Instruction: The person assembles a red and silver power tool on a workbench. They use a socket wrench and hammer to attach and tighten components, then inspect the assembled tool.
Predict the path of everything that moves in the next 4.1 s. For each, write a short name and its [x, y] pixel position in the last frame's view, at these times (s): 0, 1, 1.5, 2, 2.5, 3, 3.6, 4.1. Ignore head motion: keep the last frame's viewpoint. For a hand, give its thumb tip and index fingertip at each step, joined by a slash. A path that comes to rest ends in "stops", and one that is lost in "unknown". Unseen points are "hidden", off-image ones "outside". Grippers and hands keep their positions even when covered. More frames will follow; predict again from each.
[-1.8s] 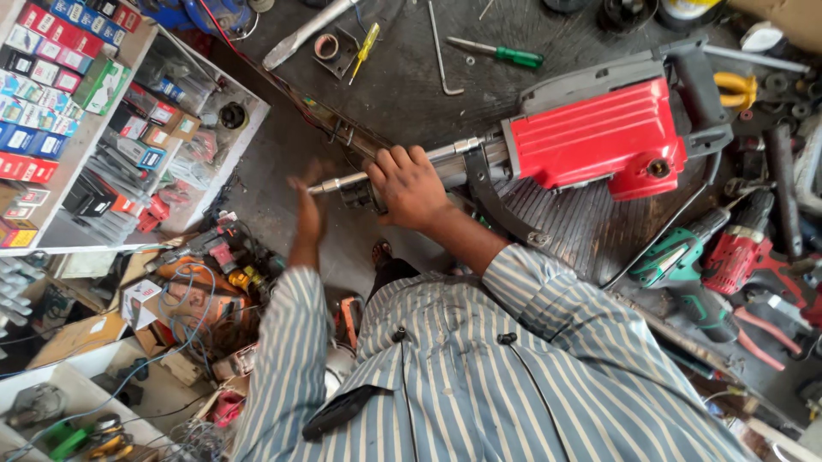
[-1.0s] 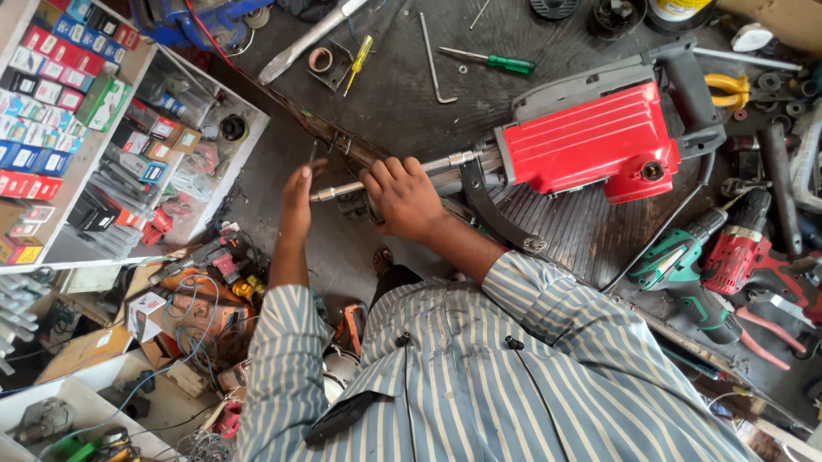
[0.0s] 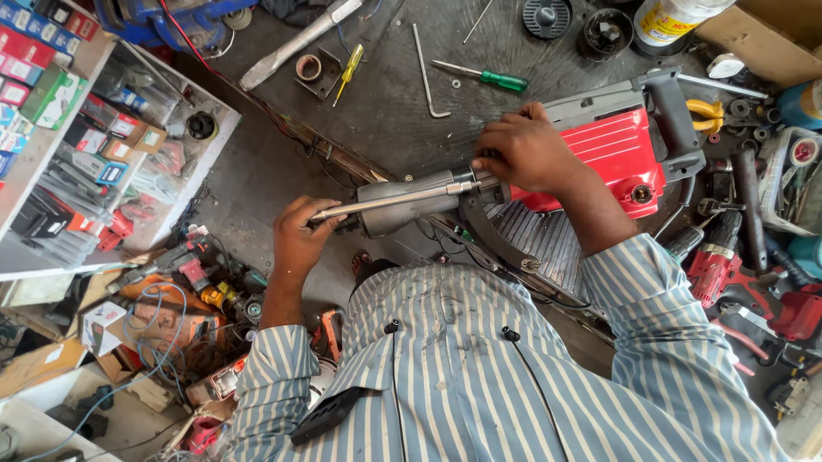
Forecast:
L-shaped steel socket wrench: [379, 203] [379, 201] [376, 202] [374, 208] [367, 263] [375, 237] [387, 233] [384, 232]
red and silver demolition hammer: [578, 160] [578, 160] [578, 160] [578, 160] [578, 160] [578, 160] [566, 160] [561, 158]
black curved side handle bracket: [485, 234] [485, 234] [485, 234] [485, 234] [494, 238] [457, 133] [456, 120] [456, 120]
left hand: [343, 216]/[336, 201] [341, 217]/[334, 202] [341, 224]/[331, 201] [335, 236]/[329, 222] [321, 282]/[318, 269] [336, 258]/[332, 245] [350, 251]/[346, 238] [349, 250]/[346, 238]
right hand: [475, 168]/[483, 157] [467, 176]/[479, 163] [500, 114]/[499, 102] [679, 7]/outside [525, 304]/[522, 252] [553, 145]/[572, 108] [510, 219]/[523, 214] [503, 218]/[515, 199]

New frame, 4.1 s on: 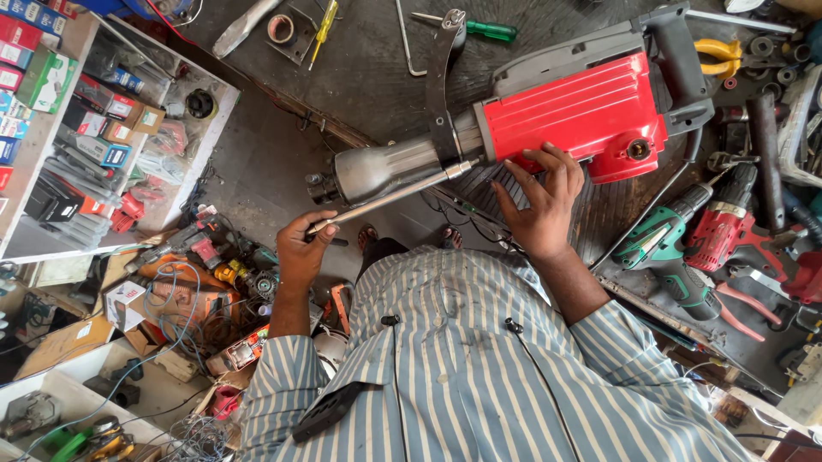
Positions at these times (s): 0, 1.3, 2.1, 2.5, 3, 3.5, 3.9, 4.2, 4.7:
L-shaped steel socket wrench: [372, 205] [360, 199] [351, 204] [346, 196] [328, 201] [328, 199] [337, 204] [349, 213] [327, 203]
red and silver demolition hammer: [555, 115] [552, 105] [548, 101] [547, 107] [540, 114] [539, 127] [548, 121] [552, 114] [556, 117]
left hand: [336, 225]/[333, 213] [318, 198]/[309, 177] [322, 277]/[292, 256] [338, 305]/[330, 279] [327, 283]/[337, 271] [247, 99]/[233, 82] [300, 139]/[273, 130] [347, 188]/[349, 180] [327, 304]/[290, 270]
right hand: [495, 186]/[507, 165] [401, 177]/[361, 138] [395, 171]/[359, 137] [399, 184]/[360, 137] [343, 190]/[332, 166] [342, 181]/[335, 163] [344, 189]/[336, 167] [345, 197]/[336, 176] [336, 185]/[333, 166]

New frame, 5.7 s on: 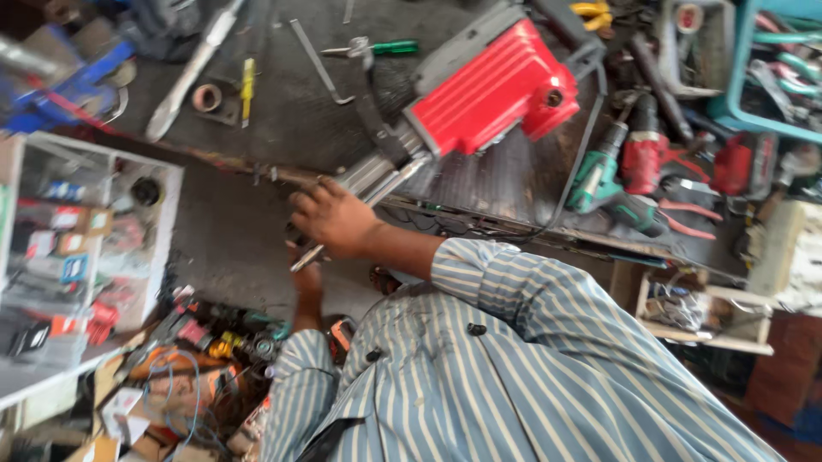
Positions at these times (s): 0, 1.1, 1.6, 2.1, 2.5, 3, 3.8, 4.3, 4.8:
L-shaped steel socket wrench: [321, 248] [324, 242] [345, 196] [327, 220] [311, 242] [316, 263] [317, 257] [310, 254] [312, 252]
left hand: [290, 232]/[309, 219] [283, 221]/[286, 206] [334, 257]/[327, 254] unknown
right hand: [316, 237]/[300, 215] [318, 234]/[298, 217] [297, 232]/[289, 217] [298, 225]/[287, 214] [311, 231]/[292, 213] stops

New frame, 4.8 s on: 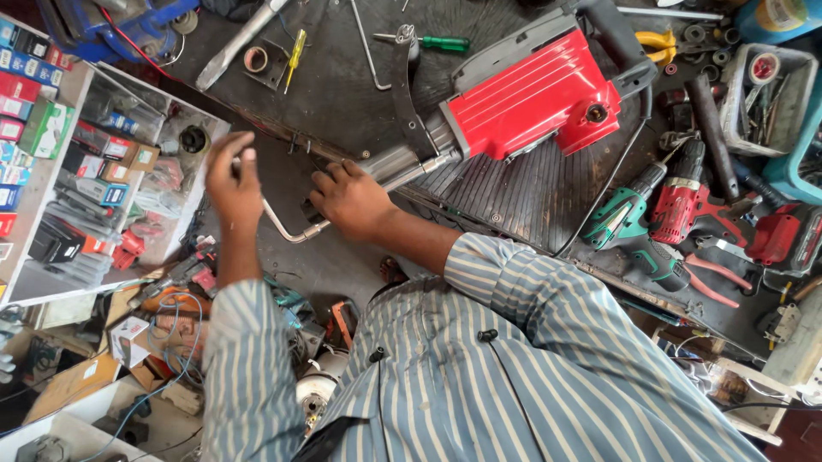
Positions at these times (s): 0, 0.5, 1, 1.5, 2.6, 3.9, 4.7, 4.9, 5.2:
L-shaped steel socket wrench: [324, 226] [328, 234] [330, 236] stops
left hand: [250, 147]/[247, 134] [322, 255]/[360, 270] [194, 253]/[204, 277] [310, 307]/[302, 286] [334, 260]/[336, 242] [243, 248]/[241, 277] [214, 229]/[256, 211] [278, 201]/[312, 198] [336, 312]/[364, 320]

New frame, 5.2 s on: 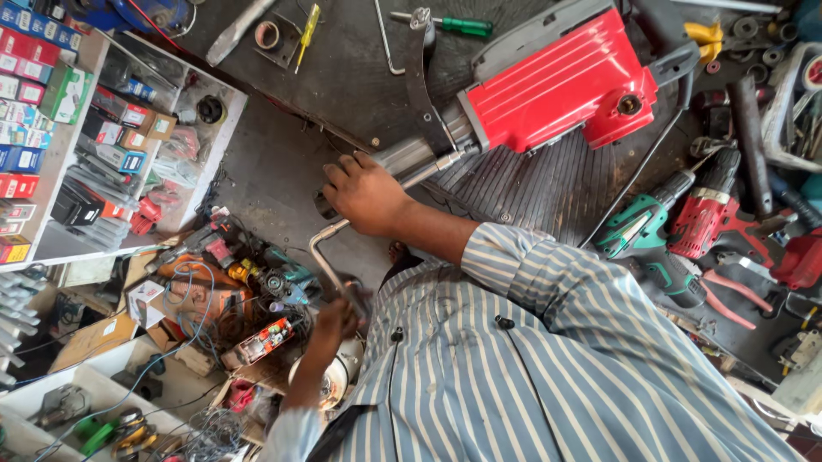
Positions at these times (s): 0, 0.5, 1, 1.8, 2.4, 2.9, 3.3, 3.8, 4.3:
L-shaped steel socket wrench: [342, 225] [344, 224] [345, 224] [348, 222] [356, 221] [350, 219] [352, 217] [347, 212] [382, 197]
left hand: [338, 298]/[366, 307] [261, 175]/[297, 168] [190, 281]/[268, 254] [287, 291]/[297, 270] [353, 236]/[332, 222] [330, 236]/[332, 231] [327, 294]/[337, 300] [328, 226]/[313, 188] [335, 215]/[337, 228]
right hand: [347, 205]/[337, 190] [346, 204]/[336, 188] [347, 204]/[337, 187] [348, 203]/[338, 186] [351, 210]/[343, 189] [344, 200]/[340, 185] [346, 196]/[341, 182] [343, 193]/[335, 174] [443, 184]/[432, 164]

